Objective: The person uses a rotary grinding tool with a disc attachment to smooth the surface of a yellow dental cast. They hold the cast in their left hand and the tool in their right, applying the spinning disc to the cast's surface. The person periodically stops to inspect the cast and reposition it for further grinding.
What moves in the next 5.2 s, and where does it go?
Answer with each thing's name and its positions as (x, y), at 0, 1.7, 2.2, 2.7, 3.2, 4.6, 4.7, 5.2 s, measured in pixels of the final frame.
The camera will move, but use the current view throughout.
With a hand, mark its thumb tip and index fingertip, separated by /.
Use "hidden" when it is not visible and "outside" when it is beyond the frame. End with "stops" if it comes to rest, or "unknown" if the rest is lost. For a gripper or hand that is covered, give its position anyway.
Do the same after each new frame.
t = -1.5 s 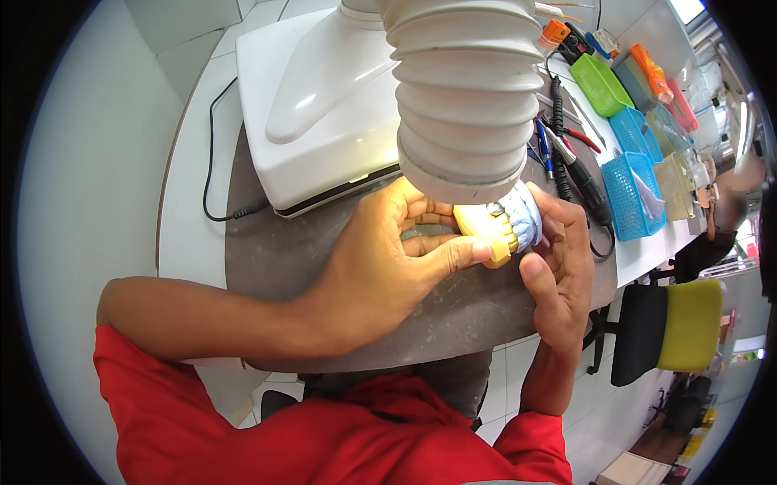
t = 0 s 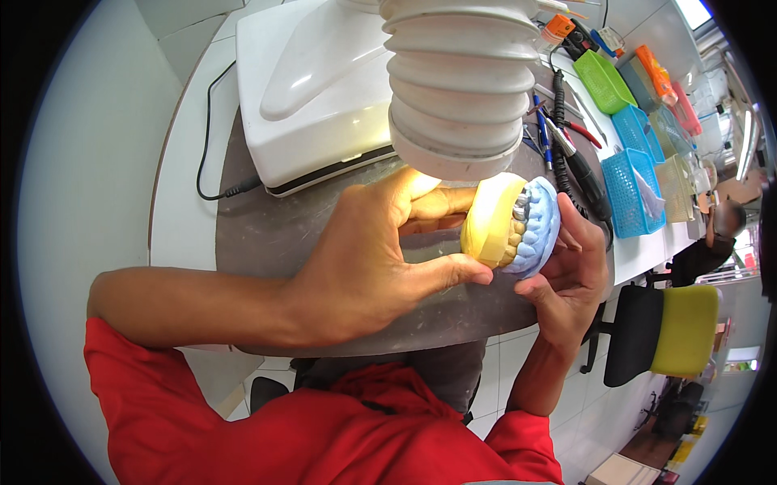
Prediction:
yellow dental cast: (493, 221) (507, 257) (508, 261) (500, 253) (490, 235) (477, 242) stops
light blue dental cast: (538, 227) (533, 212) (530, 215) (525, 214) (554, 182) (536, 183) stops
small metal dental bridge: (521, 206) (521, 206) (521, 206) (521, 206) (467, 238) (493, 204) (488, 206) (493, 215)
rotary grinding handpiece with disc: (579, 170) (579, 170) (579, 170) (579, 170) (579, 170) (595, 131) (607, 142) (551, 209)
left hand: (483, 279)/(476, 172) (495, 277)/(504, 226) (493, 293)/(501, 238) (499, 252)/(494, 226) (456, 255)/(469, 238) (483, 201)/(480, 168) (476, 206)/(478, 172) (492, 219)/(493, 210)
right hand: (509, 301)/(557, 195) (499, 255)/(553, 191) (498, 266)/(553, 184) (493, 257)/(536, 195) (547, 205)/(558, 169) (589, 146)/(592, 140) (599, 145)/(598, 136) (473, 250)/(544, 212)

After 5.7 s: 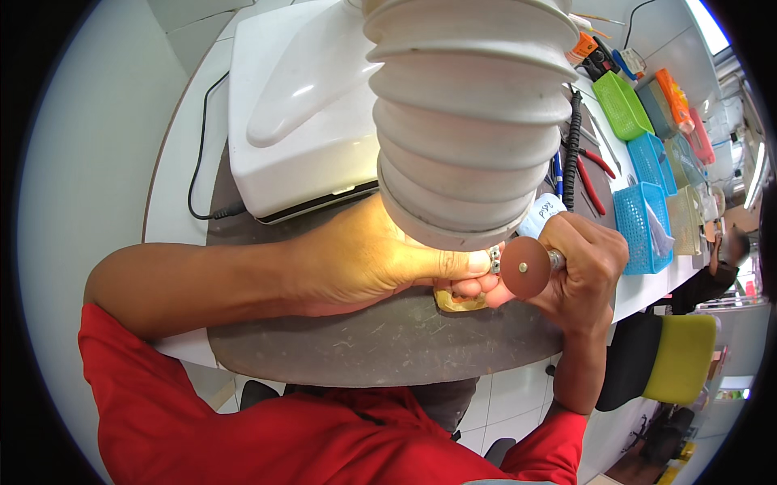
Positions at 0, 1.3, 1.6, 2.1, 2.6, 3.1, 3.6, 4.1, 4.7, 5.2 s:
right hand: (475, 279)/(555, 260) (475, 288)/(558, 259) (471, 287)/(556, 257) (467, 285)/(562, 264) (468, 287)/(562, 264) (471, 294)/(556, 258) (471, 292)/(555, 257) (479, 274)/(554, 257) (479, 288)/(554, 256) (473, 285)/(556, 258)

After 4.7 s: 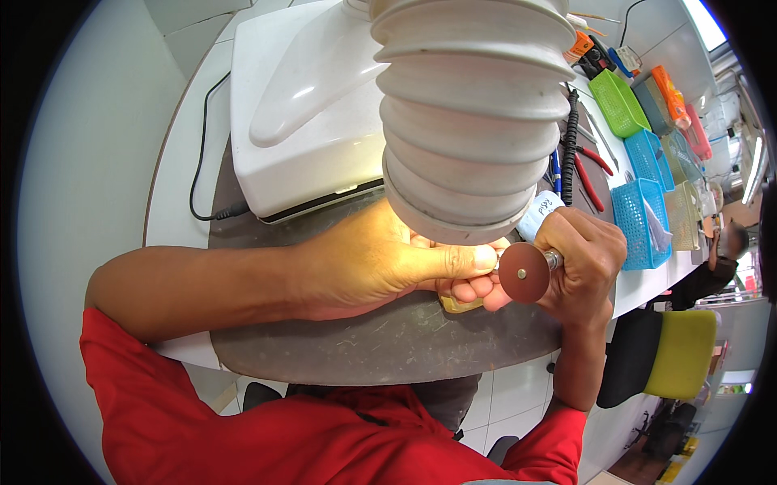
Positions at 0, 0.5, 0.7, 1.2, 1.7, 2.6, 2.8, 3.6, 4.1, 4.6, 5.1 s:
small metal dental bridge: (498, 262) (497, 264) (497, 263) (498, 262) (498, 246) hidden hidden (493, 249) stops
rotary grinding handpiece with disc: (552, 259) (553, 258) (553, 255) (556, 254) (568, 254) (560, 246) stops
left hand: (503, 260)/(500, 277) (505, 257)/(502, 274) (505, 257)/(501, 277) (503, 260)/(490, 278) (487, 254)/(499, 216) (477, 254)/(470, 202) (472, 249)/(477, 212) (473, 251)/(485, 228) (479, 250)/(488, 226) (482, 252)/(486, 235) (481, 251)/(486, 237)
right hand: (481, 286)/(554, 253) (475, 283)/(557, 254) (473, 288)/(558, 254) (477, 278)/(560, 255) (477, 288)/(561, 252) (481, 261)/(558, 247) (479, 264)/(558, 248) (479, 258)/(554, 252) (475, 277)/(544, 248) (478, 265)/(550, 249) (475, 276)/(549, 247)

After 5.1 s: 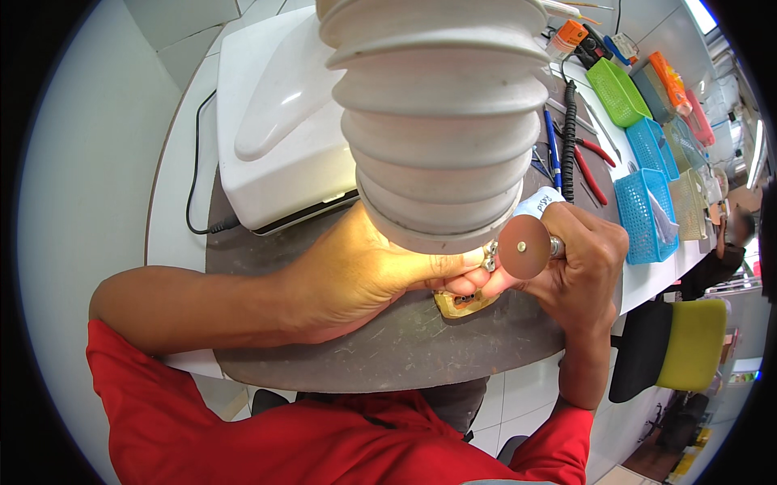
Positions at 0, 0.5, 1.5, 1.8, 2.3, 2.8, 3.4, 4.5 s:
rotary grinding handpiece with disc: (556, 247) (553, 249) (560, 249) (555, 249) (554, 250) (554, 250) (558, 249) (577, 247)
left hand: (475, 256)/(482, 240) (477, 260)/(480, 253) (469, 264)/(480, 228) (473, 263)/(483, 244) (480, 260)/(487, 253) (479, 258)/(479, 256) (472, 261)/(483, 235) (476, 250)/(495, 223)
right hand: (474, 279)/(549, 247) (473, 282)/(547, 249) (476, 260)/(559, 253) (473, 279)/(547, 249) (474, 282)/(550, 252) (473, 282)/(550, 252) (476, 264)/(555, 251) (487, 281)/(565, 241)

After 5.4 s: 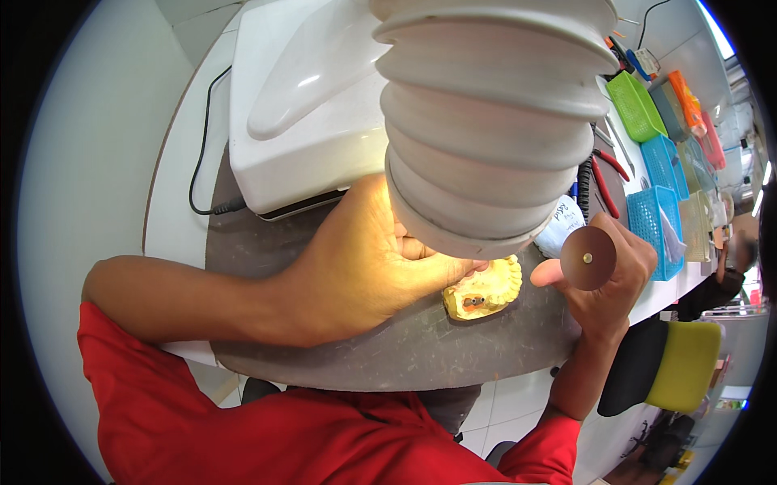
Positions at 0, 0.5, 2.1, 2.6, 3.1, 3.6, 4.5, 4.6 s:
rotary grinding handpiece with disc: (601, 261) (595, 260) (569, 263) stops
left hand: (481, 260)/(489, 238) (493, 259)/(493, 228) (494, 261)/(496, 224) (496, 260)/(497, 219) (497, 265)/(499, 226) (491, 261)/(490, 215) (491, 265)/(496, 227) (491, 263)/(494, 225)
right hand: (515, 268)/(583, 252) (512, 274)/(584, 251) (485, 278)/(567, 262) unknown

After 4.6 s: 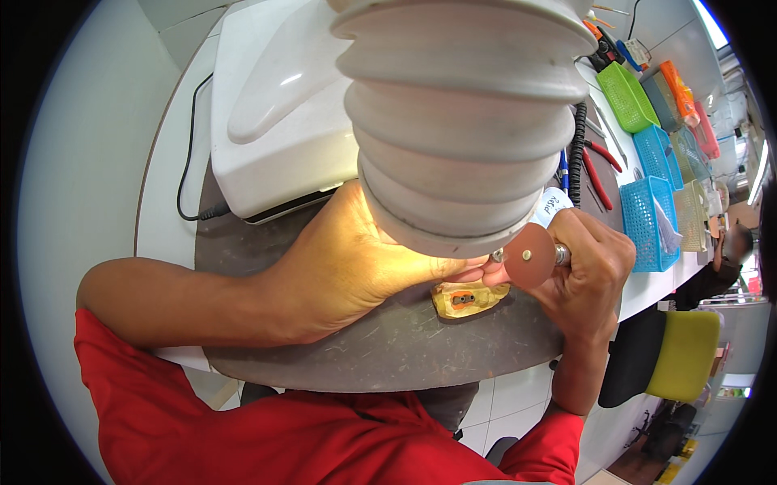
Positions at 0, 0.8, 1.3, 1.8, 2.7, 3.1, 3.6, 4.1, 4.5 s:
left hand: (480, 262)/(483, 222) (477, 262)/(470, 205) (477, 263)/(477, 208) (481, 267)/(491, 250) (480, 266)/(487, 245) (477, 270)/(484, 226) (491, 270)/(485, 266) (489, 268)/(485, 269) (481, 260)/(476, 209)
right hand: (486, 254)/(561, 259) (478, 266)/(560, 255) (477, 268)/(554, 253) (476, 271)/(556, 256) (477, 272)/(557, 257) (480, 276)/(558, 260) (479, 278)/(560, 262) (478, 277)/(559, 262) (485, 268)/(563, 257)

